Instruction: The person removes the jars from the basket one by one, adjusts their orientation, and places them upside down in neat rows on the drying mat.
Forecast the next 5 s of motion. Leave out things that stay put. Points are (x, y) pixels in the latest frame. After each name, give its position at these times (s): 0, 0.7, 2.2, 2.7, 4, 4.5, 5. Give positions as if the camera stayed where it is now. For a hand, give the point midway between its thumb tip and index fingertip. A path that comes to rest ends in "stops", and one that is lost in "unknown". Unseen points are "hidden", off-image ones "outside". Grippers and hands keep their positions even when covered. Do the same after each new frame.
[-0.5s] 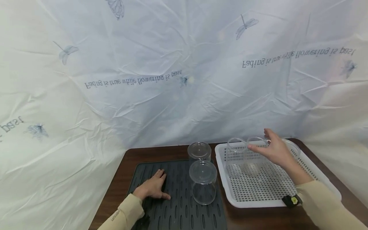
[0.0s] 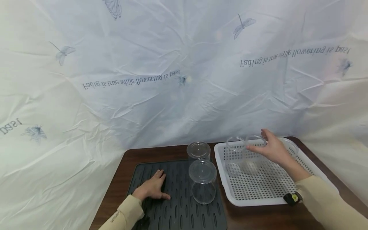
right hand: (258, 137) (259, 141) (255, 151) (254, 152) (256, 154) (259, 153) (259, 152)

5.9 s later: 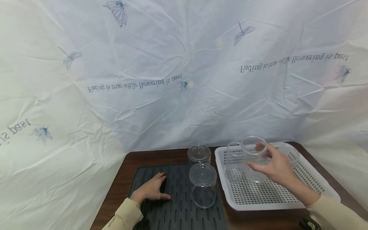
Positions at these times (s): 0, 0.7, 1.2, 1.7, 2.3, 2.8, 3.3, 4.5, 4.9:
tall clear plastic jar: (255, 158) (253, 156) (248, 155) (242, 153) (234, 151) (229, 150) (226, 149) (221, 150) (221, 150)
left hand: (169, 188) (174, 173) (178, 166) (183, 163) (189, 159) (194, 156) (196, 154) (205, 151) (205, 151)
right hand: (255, 158) (250, 154) (245, 151) (238, 149) (228, 150) (222, 151) (219, 151) (213, 155) (212, 155)

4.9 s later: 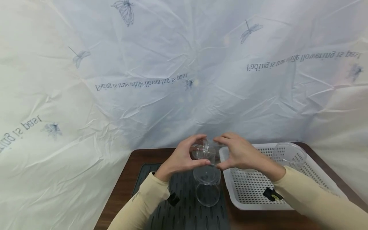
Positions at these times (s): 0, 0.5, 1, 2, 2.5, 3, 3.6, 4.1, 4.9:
left hand: (210, 150) (208, 149) (206, 147) (201, 147) stops
right hand: (217, 154) (215, 153) (216, 151) (238, 140) (248, 139) (246, 144) (244, 147) (244, 149) (247, 148)

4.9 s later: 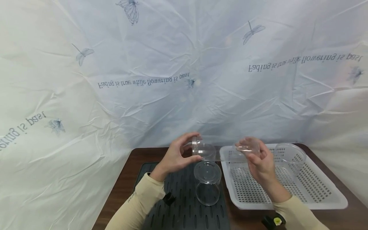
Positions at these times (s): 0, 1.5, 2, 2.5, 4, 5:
tall clear plastic jar: (225, 149) (230, 152) (229, 158) (227, 162) (218, 186) (212, 196)
left hand: (202, 147) (185, 157) (182, 163) (180, 170) (178, 182) (177, 184)
right hand: (248, 147) (254, 144) (253, 147) (249, 150) (222, 177) (210, 189)

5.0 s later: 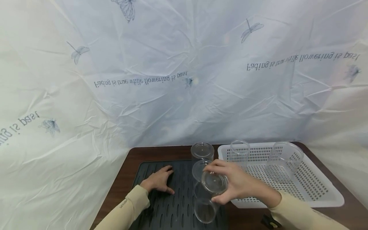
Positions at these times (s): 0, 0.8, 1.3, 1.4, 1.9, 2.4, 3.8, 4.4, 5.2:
tall clear plastic jar: (210, 196) (210, 204) stops
right hand: (208, 189) (205, 196) (205, 197) (205, 197) (202, 199) (204, 198) (222, 171) (244, 148) (273, 138)

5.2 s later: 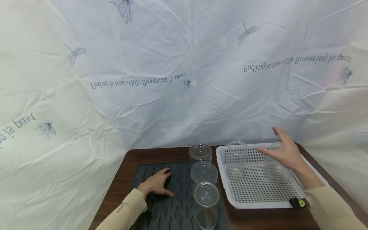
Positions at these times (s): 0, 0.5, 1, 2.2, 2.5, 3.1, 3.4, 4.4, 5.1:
right hand: (270, 138) (276, 139) (281, 140) (290, 146) (290, 148) (292, 154) (292, 155) (289, 156) (288, 156)

